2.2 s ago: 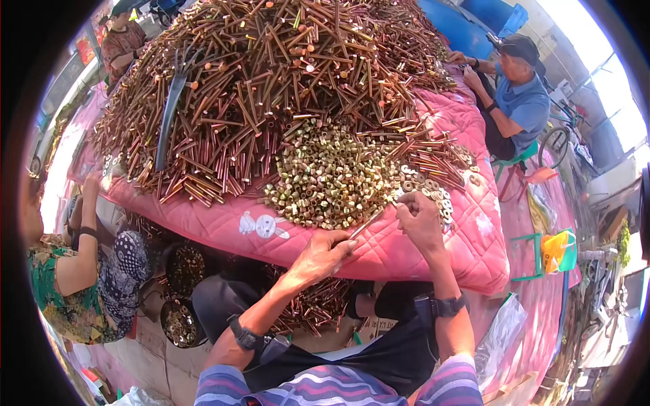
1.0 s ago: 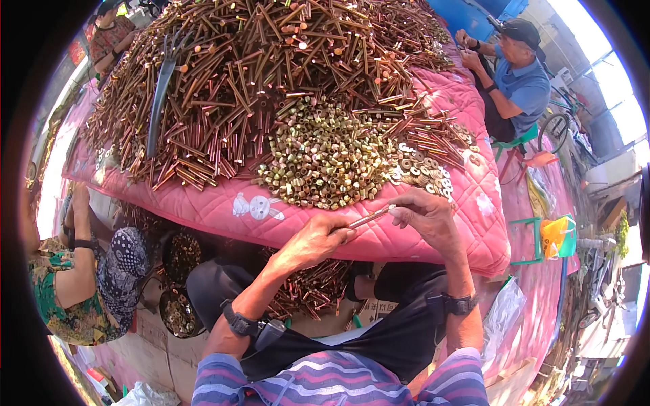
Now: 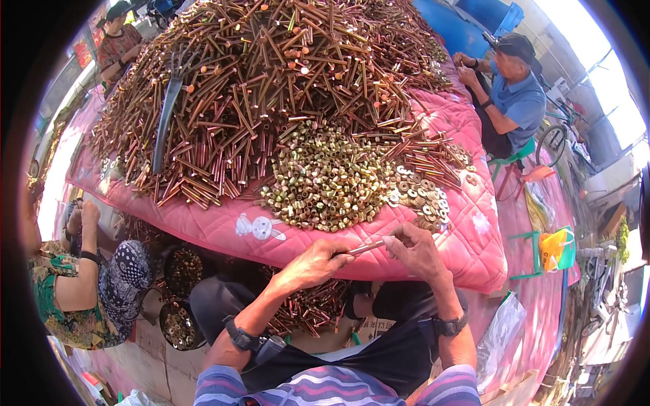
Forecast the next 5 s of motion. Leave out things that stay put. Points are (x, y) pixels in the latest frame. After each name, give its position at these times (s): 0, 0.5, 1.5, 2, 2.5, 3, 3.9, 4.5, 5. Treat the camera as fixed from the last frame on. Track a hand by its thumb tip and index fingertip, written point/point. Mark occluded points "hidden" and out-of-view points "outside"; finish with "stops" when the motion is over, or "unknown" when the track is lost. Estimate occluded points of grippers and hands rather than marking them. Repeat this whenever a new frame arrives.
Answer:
long brass-colored bolt: (364, 249) (360, 251) (369, 256) (372, 275) hidden hidden hidden hidden hidden
small brass cone nut: (388, 241) (385, 244) (392, 247) (391, 267) hidden hidden hidden hidden hidden
long brass-colored bolt: hidden hidden hidden hidden hidden (384, 202) (372, 235) (374, 232) (377, 228)
flat metal washer: hidden hidden hidden hidden hidden hidden hidden (428, 208) (400, 217)
left hand: (353, 257)/(354, 254) (353, 260)/(353, 256) (357, 268)/(349, 269) (364, 289)/(354, 282) (361, 284)/(352, 280) (349, 241)/(346, 217) (354, 246)/(353, 245) (357, 244)/(356, 247) (362, 240)/(359, 251)
right hand: (388, 236)/(390, 243) (383, 237)/(387, 255) (396, 201)/(399, 217) (347, 117)/(347, 130) (362, 115)/(361, 118) (401, 221)/(399, 228) (421, 196)/(424, 189) (433, 192)/(434, 194) (410, 212)/(402, 213)

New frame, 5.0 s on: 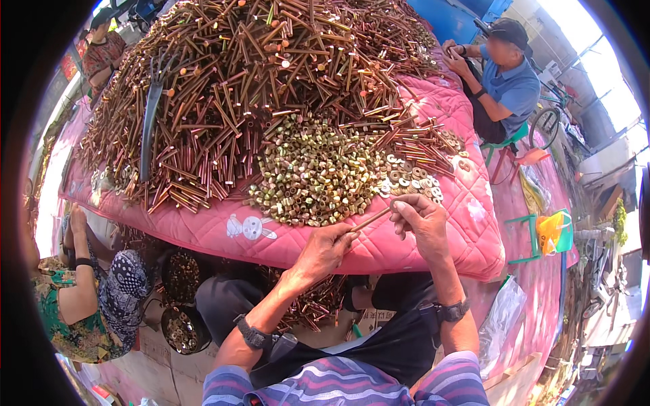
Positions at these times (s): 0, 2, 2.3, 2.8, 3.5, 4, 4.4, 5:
flat metal washer: (393, 208) (352, 230) (351, 231) (356, 237) hidden hidden hidden hidden
copper-colored metal sleeve: hidden (422, 192) (407, 204) (394, 222) (370, 228) stops
small brass cone nut: hidden hidden hidden hidden hidden (433, 215) (399, 216) (391, 221)
right hand: (402, 203)/(395, 203) (442, 195)/(439, 191) (430, 204)/(425, 198) (416, 210)/(413, 211) (446, 214)/(449, 210) (435, 216)/(437, 213) (402, 221)/(400, 214) (396, 226)/(394, 215)

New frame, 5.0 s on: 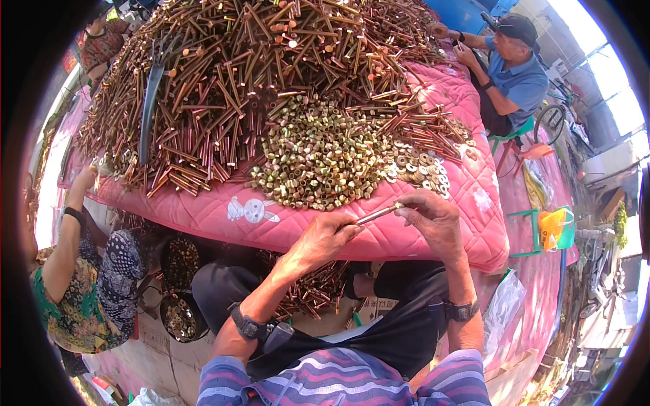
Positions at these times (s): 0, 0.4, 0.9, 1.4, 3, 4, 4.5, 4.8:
long brass-colored bolt: (375, 215) (371, 219) (371, 220) (372, 222) (370, 217) (362, 217) stops
copper-colored metal sleeve: (376, 215) (373, 219) (373, 219) (374, 222) (370, 217) (362, 217) stops
small brass cone nut: (398, 206) (397, 211) (398, 211) (399, 214) hidden (393, 213) (391, 215) (393, 221)
left hand: (358, 228)/(357, 232) (355, 229)/(356, 233) (355, 232)/(356, 232) (355, 232)/(350, 238) (354, 205)/(350, 228) (342, 204)/(333, 229) stops
right hand: (403, 212)/(401, 200) (400, 215)/(401, 209) (401, 216)/(400, 210) (401, 218)/(402, 212) (395, 216)/(393, 213) (396, 218)/(391, 209) (395, 216)/(391, 217) (395, 216)/(396, 229)

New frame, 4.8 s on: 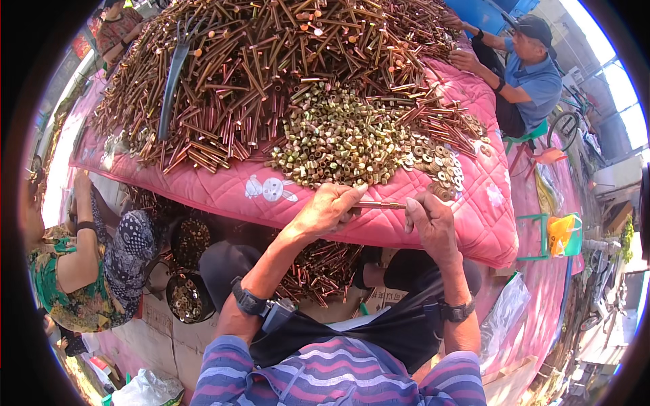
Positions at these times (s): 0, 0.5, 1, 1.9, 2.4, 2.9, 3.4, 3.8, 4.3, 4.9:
long brass-colored bolt: (378, 205) (375, 202) (376, 200) (377, 202) (376, 200) (377, 199) (374, 197) (374, 196) (374, 195) (372, 187)
copper-colored metal sleeve: (378, 205) (375, 202) (376, 200) (376, 202) (374, 200) (375, 198) (372, 197) (372, 196) (372, 195) (370, 188)
small brass cone nut: (408, 206) (404, 202) (406, 199) (414, 203) (421, 202) (419, 202) (460, 200) hidden hidden hidden
right hand: (411, 202)/(411, 215) (406, 204)/(402, 211) (405, 205)/(406, 198) (421, 202)/(416, 198) (431, 201)/(422, 196) (423, 199)/(420, 197) (463, 202)/(466, 200) (469, 207)/(473, 206) (463, 204)/(467, 199) (427, 191)/(429, 181)

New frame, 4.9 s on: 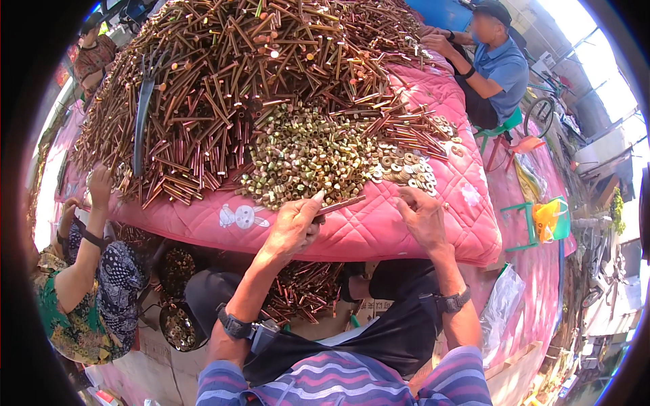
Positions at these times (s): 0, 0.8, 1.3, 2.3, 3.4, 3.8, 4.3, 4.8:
long brass-colored bolt: (340, 205) (341, 207) (346, 211) (349, 211) (331, 213) (334, 211) (349, 214) (349, 219)
copper-colored metal sleeve: (338, 206) (340, 207) (344, 212) (348, 211) (331, 213) (334, 211) (349, 214) (348, 219)
small brass cone nut: hidden (377, 188) (368, 204) (380, 205) hidden hidden (377, 210) (377, 215)
left hand: (319, 194)/(317, 223) (322, 196)/(320, 223) (327, 200)/(322, 227) (329, 200)/(321, 223) (317, 199)/(309, 223) (317, 198)/(309, 223) (330, 202)/(323, 227) (331, 206)/(324, 233)
right hand: (399, 201)/(400, 190) (374, 195)/(380, 190) (369, 212)/(366, 198) (380, 212)/(377, 202) (357, 221)/(355, 211) (359, 218)/(359, 211) (377, 220)/(376, 209) (377, 223)/(376, 210)

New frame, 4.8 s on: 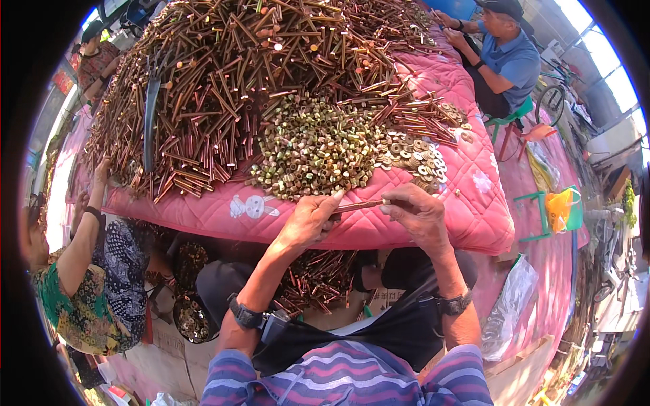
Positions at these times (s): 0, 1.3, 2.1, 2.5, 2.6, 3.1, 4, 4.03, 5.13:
long brass-colored bolt: (359, 206) (358, 212) (355, 221) (350, 254) (348, 266) hidden hidden hidden hidden
flat metal washer: hidden hidden hidden (330, 259) (334, 272) hidden hidden hidden hidden
copper-colored metal sleeve: (357, 206) (357, 212) (355, 221) (348, 255) (348, 266) hidden hidden hidden hidden
small brass cone nut: (386, 202) (381, 211) (377, 223) (370, 249) hidden hidden hidden hidden hidden
left hand: (340, 194)/(334, 221) (341, 198)/(338, 226) (343, 202)/(336, 229) (349, 212)/(343, 230) (350, 214)/(346, 227) (354, 215)/(342, 231) (355, 216)/(342, 230) (355, 217)/(341, 229) (351, 206)/(351, 220)
right hand: (386, 210)/(385, 197) (380, 208)/(382, 222) (378, 209)/(385, 239) (367, 238)/(384, 263) (359, 251)/(378, 271) (385, 131)/(386, 135) (376, 98)/(383, 99) (380, 97)/(386, 99) (404, 165)/(407, 157)

